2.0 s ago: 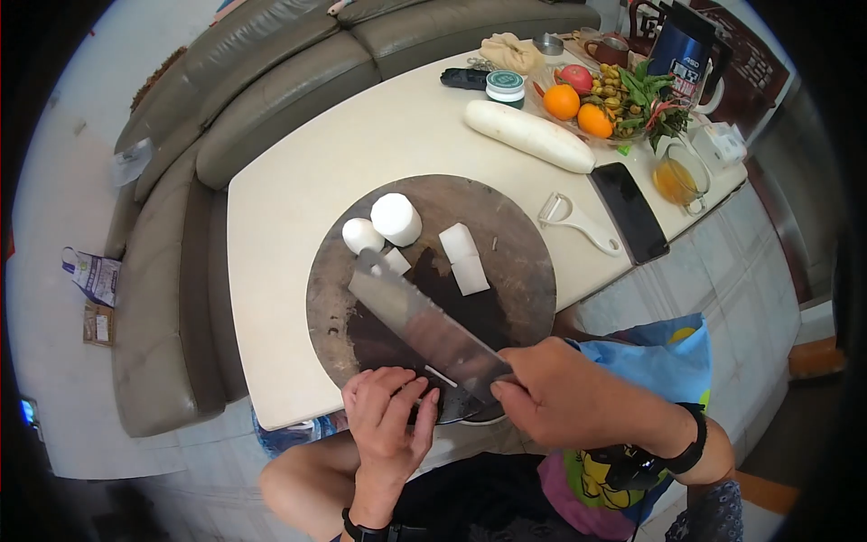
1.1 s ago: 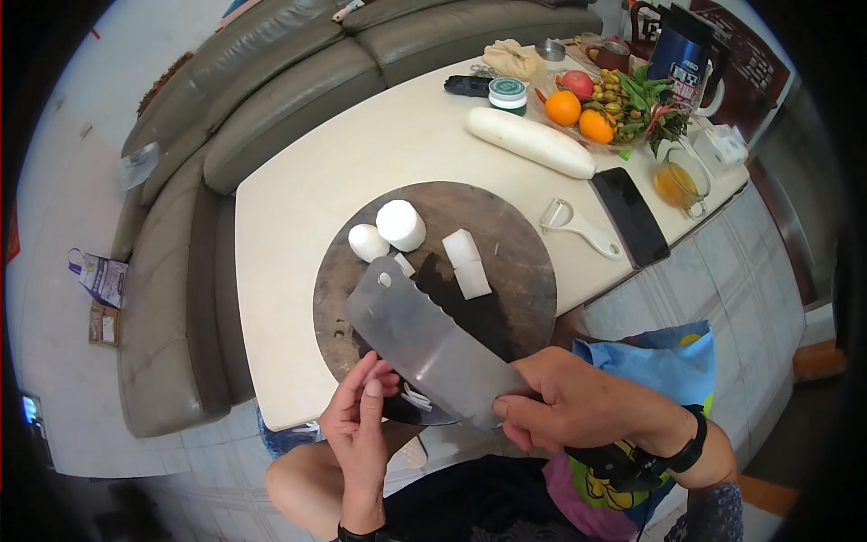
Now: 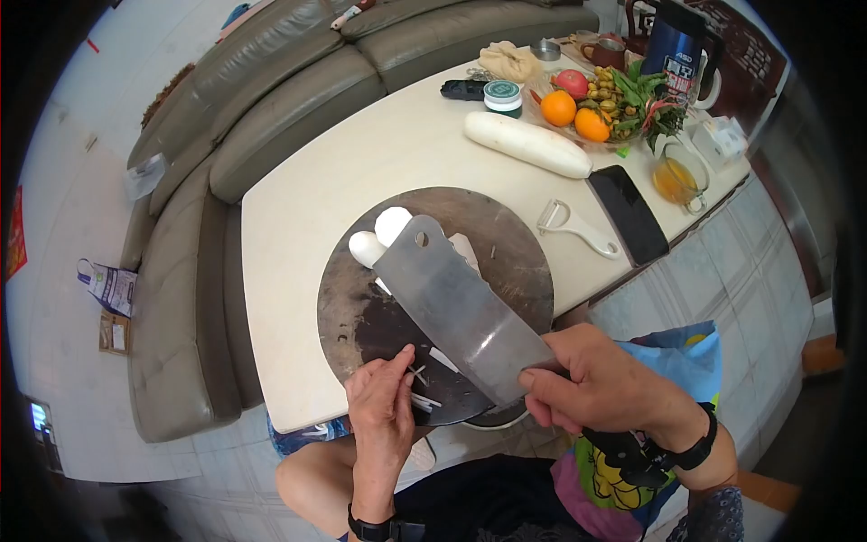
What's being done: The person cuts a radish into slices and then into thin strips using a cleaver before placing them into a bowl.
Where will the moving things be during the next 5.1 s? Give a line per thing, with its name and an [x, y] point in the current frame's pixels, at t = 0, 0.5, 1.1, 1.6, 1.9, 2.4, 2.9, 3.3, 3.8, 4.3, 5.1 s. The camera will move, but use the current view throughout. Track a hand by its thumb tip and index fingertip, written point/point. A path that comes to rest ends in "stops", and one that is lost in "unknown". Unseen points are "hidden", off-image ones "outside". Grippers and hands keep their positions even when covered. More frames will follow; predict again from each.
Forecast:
steel cleaver: [461, 312] [473, 304] [478, 311] [459, 392] [465, 404] [422, 369] [440, 391] [413, 356] [436, 381] [425, 363] [430, 348]
thin white radish slice: hidden [444, 359] [447, 372] [455, 380] [442, 373] [443, 372] [442, 373] [442, 372] [440, 377] [445, 377] [438, 377]
left hand: [408, 379]/[410, 352] [408, 383]/[407, 356] [437, 383]/[438, 359] [442, 405]/[443, 387] [440, 408]/[439, 396] [433, 405]/[436, 393] [433, 409]/[433, 401] [435, 405]/[438, 392] [437, 398]/[435, 388] stops
right hand: [526, 384]/[540, 406] [540, 377]/[554, 400] [540, 384]/[550, 396] [538, 464]/[548, 449] [530, 477]/[536, 451] [479, 448]/[482, 430] [510, 465]/[517, 449] [469, 434]/[475, 415] [510, 455]/[514, 444] [489, 430]/[493, 416] [491, 409]/[496, 403]

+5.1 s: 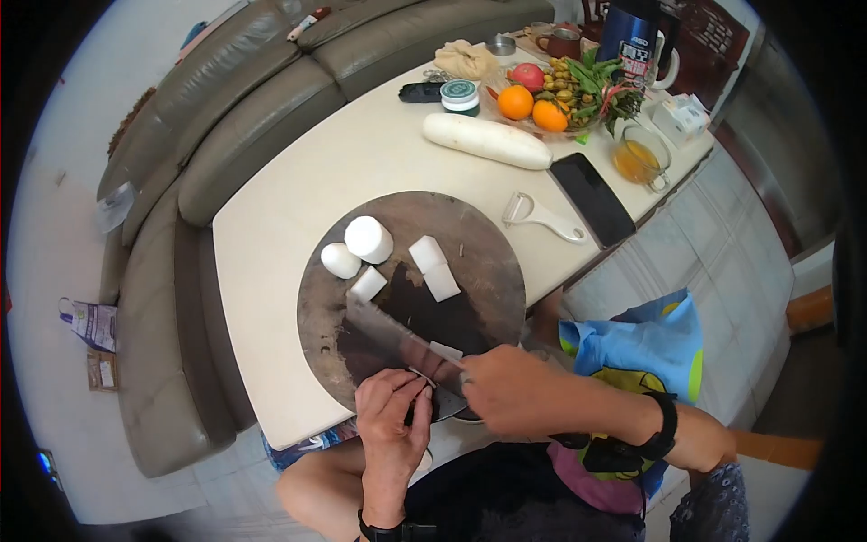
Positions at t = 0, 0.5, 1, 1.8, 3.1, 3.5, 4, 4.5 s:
steel cleaver: [410, 350] [417, 336] [429, 303] [473, 287] [471, 373] [468, 392] [460, 395] [430, 393]
left hand: [424, 394]/[423, 385] [397, 378]/[359, 336] [385, 387]/[373, 355] [439, 392]/[445, 372] [455, 389]/[449, 374] [445, 405]/[442, 388] [442, 411]/[440, 393] [439, 413]/[443, 396]
right hand: [477, 401]/[481, 395] [488, 386]/[502, 408] [492, 372]/[506, 396] [532, 360]/[542, 380] [564, 424]/[570, 409] [565, 440]/[566, 424] [553, 447]/[544, 419] [524, 446]/[522, 424]

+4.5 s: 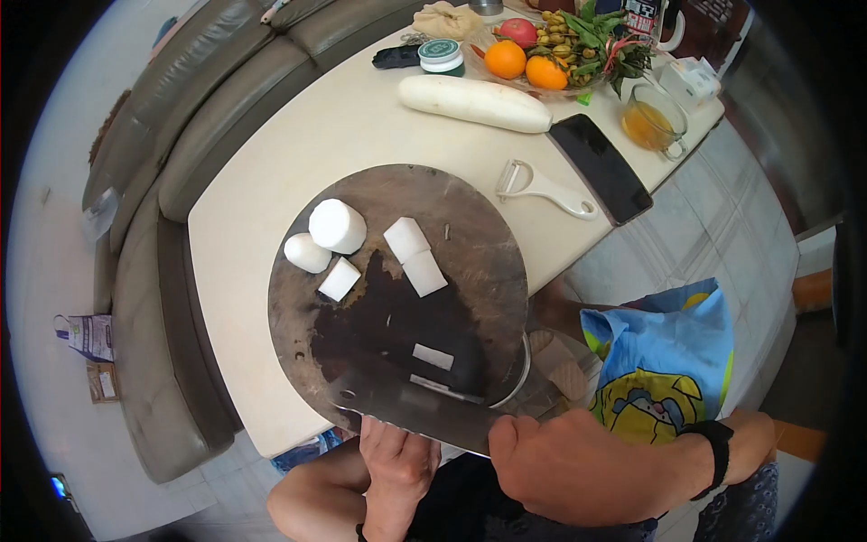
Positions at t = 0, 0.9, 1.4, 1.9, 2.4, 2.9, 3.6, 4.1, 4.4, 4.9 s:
steel cleaver: [413, 412] [405, 402] [411, 401] [393, 354] [387, 347] [430, 291] [438, 335] [446, 387] [430, 378] [414, 372]
bunch of thin radish strips: hidden hidden hidden hidden [378, 410] hidden hidden hidden hidden [370, 385]
left hand: [429, 425]/[431, 408] [433, 423]/[432, 409] [438, 421]/[431, 411] [419, 415]/[409, 407] [360, 407]/[359, 373] [429, 407]/[429, 385] [439, 386]/[440, 371] [434, 396]/[436, 379] stops
right hand: [526, 472]/[524, 448] [509, 464]/[509, 447] [522, 459]/[523, 446] [492, 416]/[497, 400] [477, 421]/[500, 441] [509, 382]/[518, 405] [543, 399]/[549, 385] [558, 442]/[559, 420] [531, 447]/[534, 419] [529, 438]/[529, 413]

